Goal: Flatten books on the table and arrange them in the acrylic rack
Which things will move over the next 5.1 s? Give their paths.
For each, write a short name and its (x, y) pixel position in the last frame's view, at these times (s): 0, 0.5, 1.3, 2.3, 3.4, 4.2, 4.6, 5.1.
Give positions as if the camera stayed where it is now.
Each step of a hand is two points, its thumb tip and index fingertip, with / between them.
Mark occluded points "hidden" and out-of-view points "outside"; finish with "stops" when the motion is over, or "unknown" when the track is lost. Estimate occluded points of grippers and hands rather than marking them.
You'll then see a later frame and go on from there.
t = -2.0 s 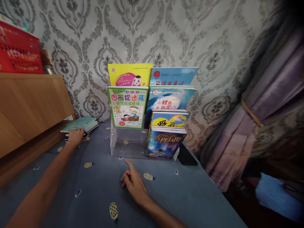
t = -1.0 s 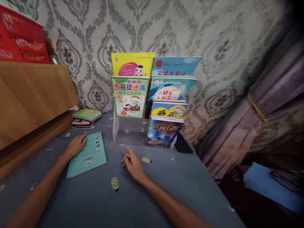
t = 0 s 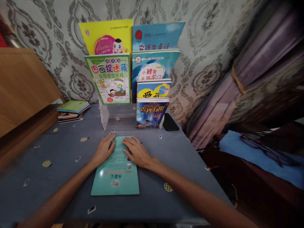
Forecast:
Journey to the West book with teal back and illustrated white front: (117, 162) (131, 163) (131, 162) stops
left hand: (114, 142)/(116, 136) (124, 141)/(127, 135) (127, 166)/(132, 153) (145, 149)/(147, 141) (138, 208)/(151, 198) (110, 169)/(116, 157) (117, 150)/(119, 141) (132, 198)/(138, 174)
right hand: (124, 150)/(120, 144) (136, 146)/(134, 137) (141, 145)/(139, 137) (149, 136)/(145, 131) (142, 150)/(139, 145) (143, 188)/(136, 173) (144, 189)/(138, 171) (143, 181)/(136, 167)

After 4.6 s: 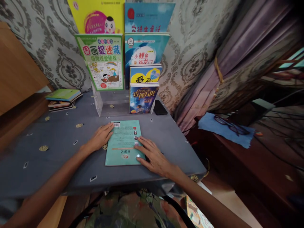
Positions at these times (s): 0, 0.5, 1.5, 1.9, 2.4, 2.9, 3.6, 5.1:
Journey to the West book with teal back and illustrated white front: (124, 141) (125, 140) (115, 138) (114, 136) (115, 136) (115, 136) (107, 137) (102, 139)
left hand: (113, 132)/(115, 125) (128, 166)/(133, 149) (124, 166)/(131, 144) (123, 162)/(127, 147) (124, 156)/(125, 151) (121, 154)/(125, 150) (117, 157)/(113, 159) (119, 141)/(119, 142)
right hand: (138, 159)/(133, 146) (137, 153)/(131, 144) (134, 129)/(131, 124) (130, 126)/(127, 123) (127, 140)/(122, 141) (127, 143)/(122, 143) (130, 128)/(126, 126) (131, 131)/(126, 131)

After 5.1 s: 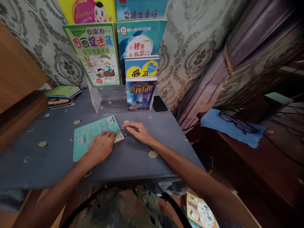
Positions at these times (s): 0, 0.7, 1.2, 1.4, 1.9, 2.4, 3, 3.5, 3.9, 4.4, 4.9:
Journey to the West book with teal back and illustrated white front: (96, 136) (98, 144) (107, 154) (104, 154) (103, 125) (101, 136) (100, 135) (101, 135) (101, 134) (104, 138) (104, 129)
left hand: (114, 138)/(115, 138) (89, 136)/(86, 131) (91, 152)/(97, 143) (82, 151)/(94, 142) (85, 116)/(88, 123) (109, 131)/(109, 128) (118, 141)/(118, 137) (117, 137)/(117, 138) (112, 139)/(113, 136) (93, 140)/(90, 138) (95, 127)/(92, 129)
right hand: (126, 128)/(120, 128) (114, 157)/(112, 141) (120, 185)/(109, 170) (114, 182)/(104, 172) (125, 104)/(120, 106) (127, 128)/(123, 127) (124, 126)/(119, 126) (125, 124)/(120, 127) (124, 142)/(124, 143) (117, 131)/(114, 123) (115, 124)/(113, 115)

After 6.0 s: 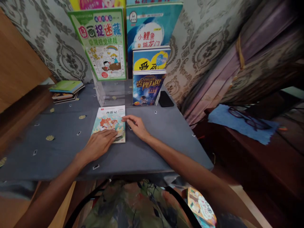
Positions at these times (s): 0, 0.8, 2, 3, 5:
Journey to the West book with teal back and illustrated white front: (109, 124) (110, 125) (109, 125) (114, 119) (101, 37)
left hand: (115, 138)/(118, 134) (107, 119)/(107, 113) unknown
right hand: (127, 119)/(120, 118) (117, 118)/(118, 111) (116, 139)/(118, 122) (131, 110)/(122, 110) (121, 34)/(119, 35)

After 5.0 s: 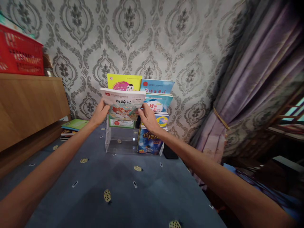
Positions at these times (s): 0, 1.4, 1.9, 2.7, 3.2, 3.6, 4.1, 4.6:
left hand: (109, 105)/(110, 103) (115, 104)/(114, 98) (116, 103)/(112, 96) (116, 110)/(109, 101) (115, 111)/(108, 102) (114, 105)/(111, 103) (110, 105)/(109, 108) (111, 104)/(110, 106)
right hand: (138, 108)/(135, 106) (136, 108)/(137, 106) (137, 106)/(138, 104) (134, 107)/(136, 105) (134, 108)/(135, 105) (136, 106)/(134, 104) (141, 103)/(136, 95) (140, 99)/(134, 96)

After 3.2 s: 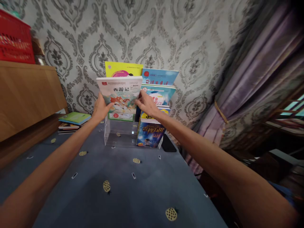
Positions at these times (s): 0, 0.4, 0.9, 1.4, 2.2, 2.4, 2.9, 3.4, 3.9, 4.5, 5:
left hand: (114, 104)/(106, 94) (112, 98)/(109, 95) (108, 98)/(107, 101) (109, 96)/(108, 98) (108, 91)/(103, 88) (108, 91)/(104, 88) (107, 91)/(105, 88) (108, 99)/(106, 97) (107, 99)/(107, 98) (107, 98)/(107, 97) (107, 95)/(107, 94)
right hand: (133, 100)/(134, 98) (136, 98)/(134, 96) (140, 95)/(136, 86) (140, 90)/(134, 87) (138, 89)/(136, 89) (138, 90)/(136, 89) (138, 91)/(136, 90) (130, 114)/(132, 105) (126, 118)/(133, 110) (127, 119)/(133, 111) (127, 118)/(134, 108)

